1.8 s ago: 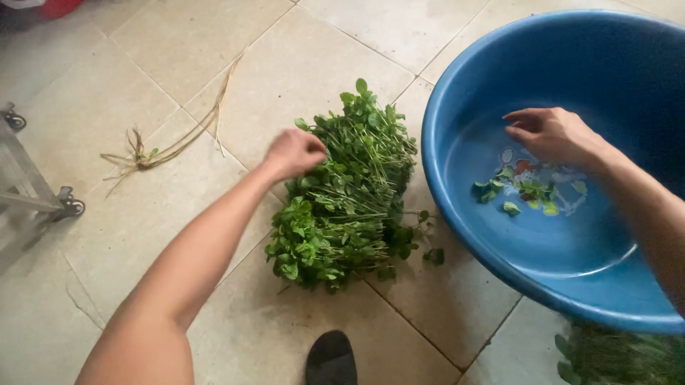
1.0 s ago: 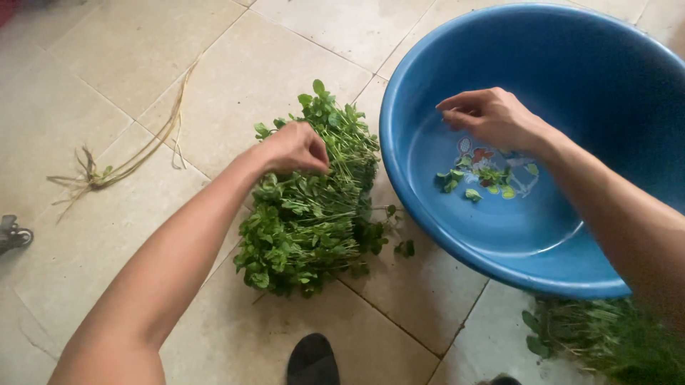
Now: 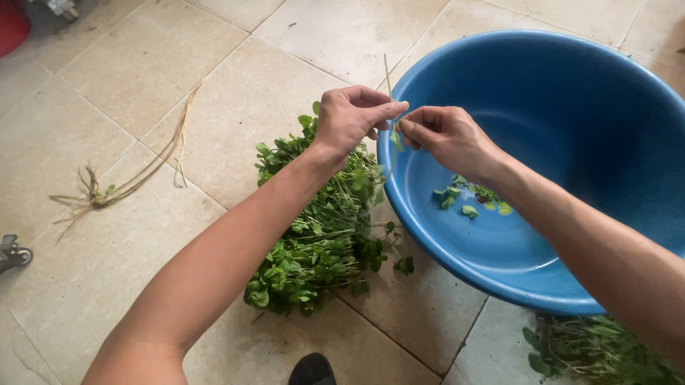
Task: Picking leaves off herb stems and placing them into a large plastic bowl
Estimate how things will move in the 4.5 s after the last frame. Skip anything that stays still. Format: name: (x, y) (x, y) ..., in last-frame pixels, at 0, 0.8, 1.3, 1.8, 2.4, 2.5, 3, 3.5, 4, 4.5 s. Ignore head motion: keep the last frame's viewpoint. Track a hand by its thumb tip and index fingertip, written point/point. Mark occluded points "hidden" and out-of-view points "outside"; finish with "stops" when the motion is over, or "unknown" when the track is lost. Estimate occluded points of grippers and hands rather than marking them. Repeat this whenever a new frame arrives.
leafy herb sprig: (393, 130) (388, 135) (369, 106) (383, 98) (379, 103) (377, 101) hidden hidden hidden hidden
leafy herb sprig: hidden hidden hidden hidden hidden hidden hidden hidden (305, 208) (354, 149)
left hand: (400, 104)/(387, 101) (380, 82)/(366, 85) (342, 57)/(332, 65) (350, 64)/(341, 72) (369, 77)/(358, 84) (365, 76)/(355, 84) (243, 64)/(239, 66) (313, 224)/(318, 224) (295, 212)/(298, 210) (334, 161)/(339, 152)
right hand: (403, 126)/(402, 137) (416, 130)/(407, 126) (380, 144)/(384, 162) (422, 121)/(410, 129) (395, 123)/(390, 126) (400, 123)/(393, 129) (435, 102)/(429, 120) (434, 109)/(425, 120) (427, 120)/(422, 128) (407, 139)/(401, 146)

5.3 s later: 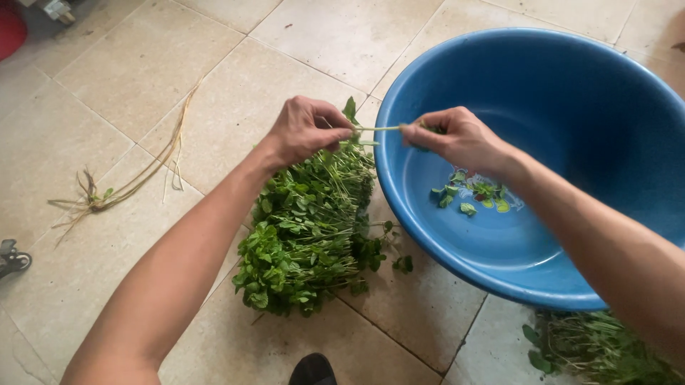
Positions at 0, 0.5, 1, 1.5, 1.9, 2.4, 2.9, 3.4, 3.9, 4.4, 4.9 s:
leafy herb sprig: (372, 130) (369, 129) (391, 153) (381, 141) (386, 131) (309, 159) (264, 154) (386, 146) (386, 120) (397, 103) (397, 150)
left hand: (353, 135)/(353, 127) (345, 104)/(352, 94) (386, 159)/(392, 152) (381, 133)/(384, 133) (391, 124)/(392, 123) (302, 102)/(309, 102) (258, 109)/(241, 96) (396, 88)/(383, 84) (379, 91)/(370, 88) (385, 86)/(377, 86) (390, 109)/(387, 114)
right hand: (405, 131)/(406, 144) (416, 131)/(419, 152) (413, 134)/(417, 154) (398, 138)/(393, 154) (392, 136)/(393, 150) (418, 112)/(418, 126) (401, 120)/(399, 128) (382, 139)/(381, 146) (387, 129)/(385, 126) (418, 106)/(415, 106) (411, 135)/(409, 135)

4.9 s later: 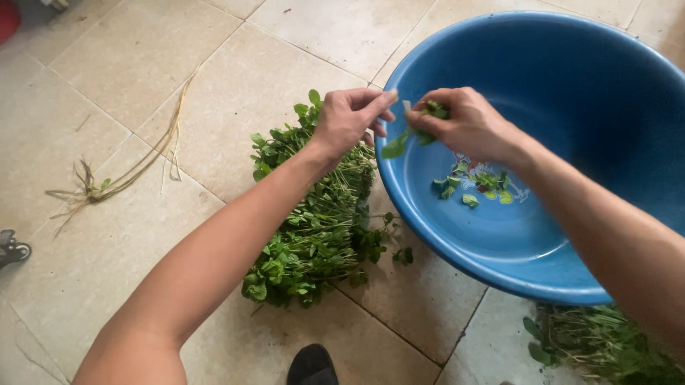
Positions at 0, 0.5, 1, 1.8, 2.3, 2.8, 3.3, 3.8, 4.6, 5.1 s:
leafy herb sprig: hidden hidden (334, 120) (387, 104) (389, 107) hidden hidden hidden hidden hidden
leafy herb sprig: hidden hidden hidden hidden hidden hidden hidden hidden (375, 142) (388, 129)
left hand: (394, 94)/(391, 99) (338, 194)/(347, 195) (337, 108)/(334, 100) (370, 80)/(363, 89) (388, 88)/(382, 93) (261, 91)/(252, 112) (341, 175)/(339, 177) (373, 194)/(371, 196) (354, 140)/(356, 138) (376, 130)/(378, 131)
right hand: (415, 122)/(413, 122) (481, 125)/(480, 99) (445, 112)/(438, 107) (406, 113)/(402, 122) (395, 105)/(386, 114) (410, 94)/(406, 106) (414, 113)/(405, 110) (427, 117)/(417, 121) (398, 148)/(400, 153) (398, 134)/(397, 134)

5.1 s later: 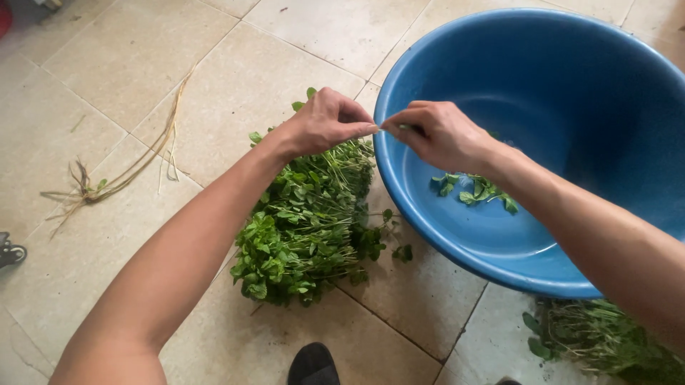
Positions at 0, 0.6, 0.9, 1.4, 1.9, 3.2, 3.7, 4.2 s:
leafy herb sprig: hidden hidden hidden hidden (297, 112) (318, 117) (361, 95) (365, 96)
left hand: (370, 131)/(373, 132) (261, 105)/(254, 119) (261, 146)/(263, 144) (318, 154)/(320, 158) (293, 107)/(295, 104) (308, 101)/(308, 99) (342, 72)/(335, 72) (363, 86)/(359, 87)
right hand: (392, 135)/(392, 135) (420, 95)/(417, 115) (418, 100)/(416, 115) (418, 110)/(412, 112) (410, 120)/(400, 114) (372, 131)/(364, 143) (387, 124)/(382, 131) (383, 101)/(377, 115)

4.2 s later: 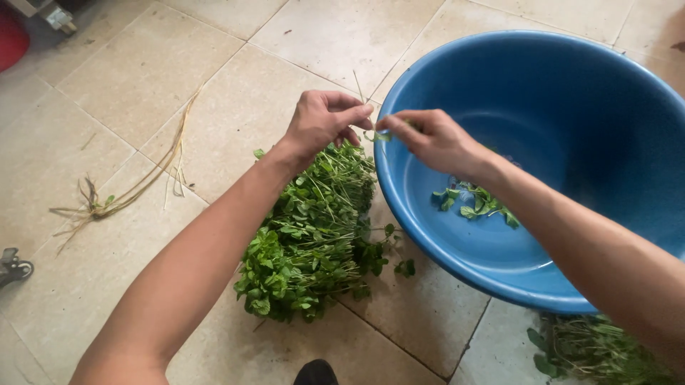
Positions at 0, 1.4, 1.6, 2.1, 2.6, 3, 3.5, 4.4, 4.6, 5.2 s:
leafy herb sprig: hidden hidden (322, 176) (377, 154) (383, 154) (355, 126) (377, 130) (390, 129) (389, 133) (395, 125)
left hand: (369, 110)/(365, 110) (304, 179)/(315, 184) (303, 171)/(310, 175) (369, 161)/(372, 154) (367, 160)/(371, 158) (356, 137)/(352, 132) (378, 113)/(369, 116) (383, 121)/(374, 119) (384, 121)/(378, 120) (392, 121)/(396, 124)
right hand: (388, 124)/(382, 137) (409, 133)/(403, 140) (409, 136)/(403, 141) (398, 121)/(395, 118) (406, 152)/(415, 171) (406, 152)/(404, 165) (388, 158)/(382, 156) (400, 127)/(398, 119) (396, 136)/(394, 132) (396, 122)/(395, 126)

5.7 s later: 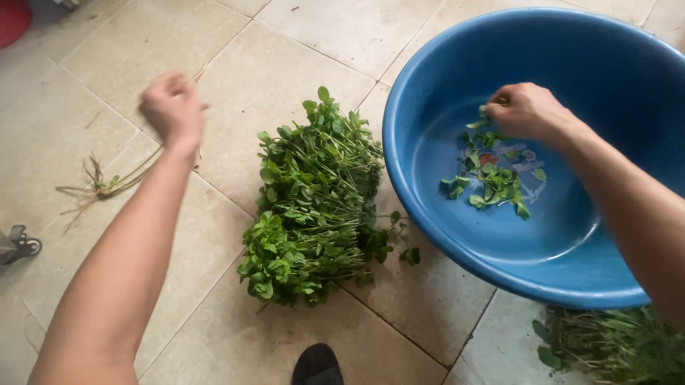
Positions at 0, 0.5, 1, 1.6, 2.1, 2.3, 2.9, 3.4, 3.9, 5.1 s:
leafy herb sprig: hidden hidden (345, 154) (398, 126) (393, 123) (395, 123) hidden hidden hidden hidden
leafy herb sprig: hidden hidden hidden hidden hidden hidden hidden hidden (370, 108) (388, 75)
left hand: (177, 93)/(180, 75) (313, 158)/(316, 158) (338, 155)/(341, 154) (382, 127)/(383, 129) (389, 120)/(392, 122) (388, 120)/(391, 122) (205, 148)/(204, 131) (337, 149)/(340, 153) (363, 118)/(366, 115) (401, 88)/(397, 85)
right hand: (490, 107)/(492, 108) (493, 112)/(496, 112) (438, 126)/(435, 122) (416, 126)/(423, 137) (404, 125)/(401, 127) (401, 125)/(404, 128) (429, 111)/(428, 118) (433, 116)/(431, 117) (423, 116)/(416, 113) (408, 112)/(403, 122)

